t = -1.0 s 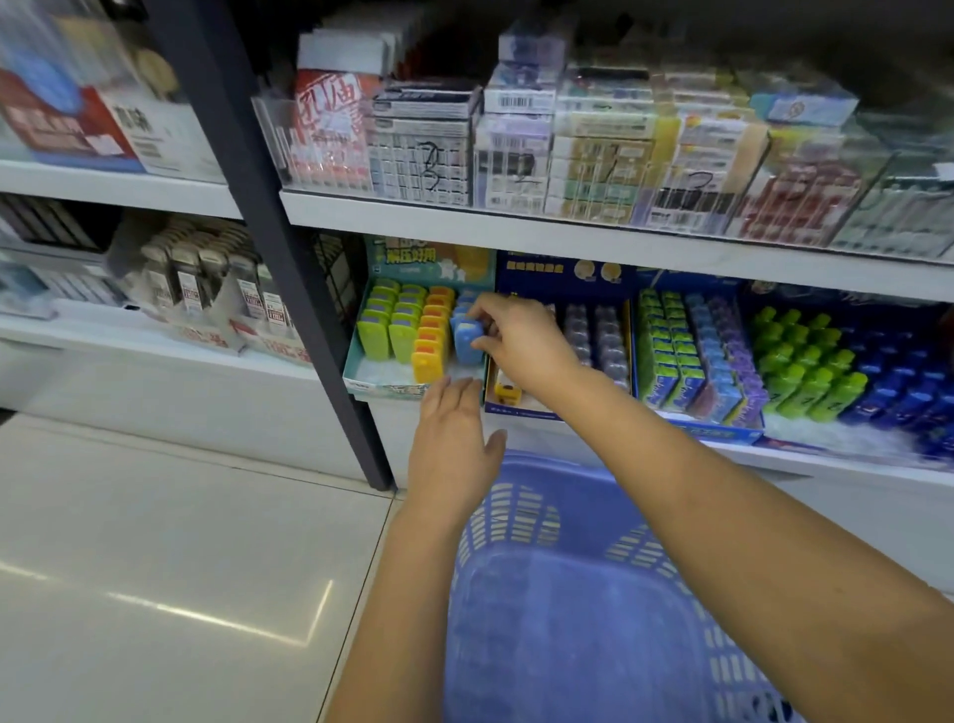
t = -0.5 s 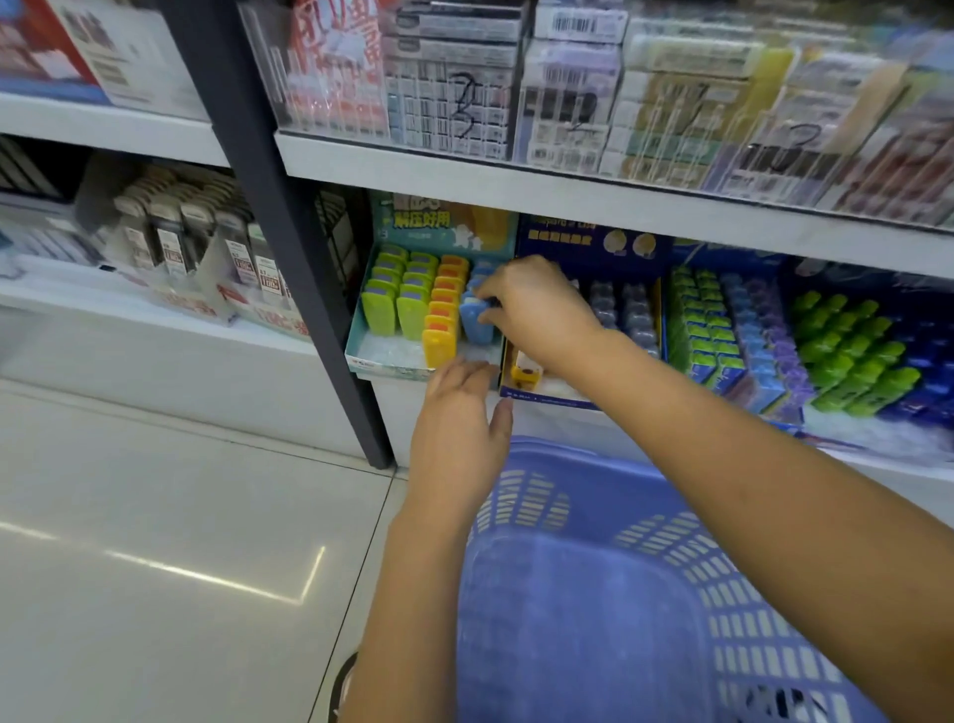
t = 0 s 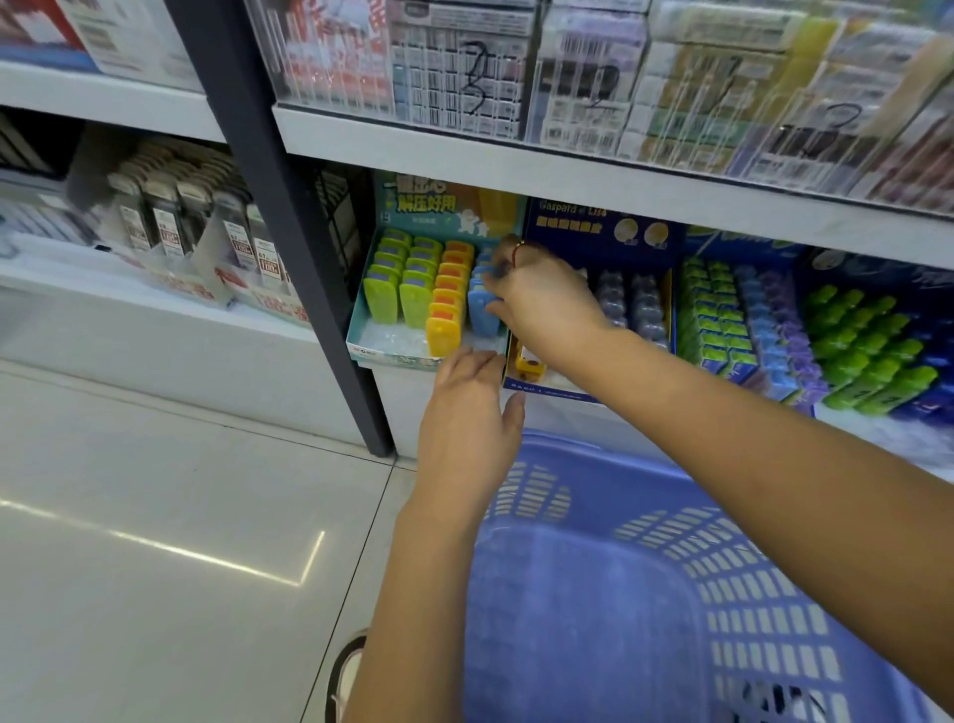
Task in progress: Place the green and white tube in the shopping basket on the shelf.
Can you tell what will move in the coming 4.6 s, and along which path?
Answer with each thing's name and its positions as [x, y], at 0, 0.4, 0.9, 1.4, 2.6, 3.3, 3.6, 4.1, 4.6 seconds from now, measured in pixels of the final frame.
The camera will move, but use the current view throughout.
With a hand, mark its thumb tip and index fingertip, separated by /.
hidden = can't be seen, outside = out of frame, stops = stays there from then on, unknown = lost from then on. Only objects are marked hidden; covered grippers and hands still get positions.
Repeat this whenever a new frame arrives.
green and white tube with blue label: hidden outside outside outside [502, 721] [631, 517] [722, 446] [770, 392] [762, 394]
left hand: [518, 383]/[499, 341] [522, 403]/[524, 391] [515, 714]/[501, 705] outside [501, 686]/[488, 684] [599, 513]/[609, 517] [694, 454]/[686, 414] [709, 457]/[717, 383] [708, 453]/[718, 380]
right hand: [502, 294]/[493, 273] [511, 299]/[498, 274] [621, 710]/[620, 680] [618, 696]/[610, 655] outside/[504, 719] [623, 509]/[616, 481] [719, 427]/[728, 416] [754, 375]/[757, 349] [743, 381]/[747, 364]

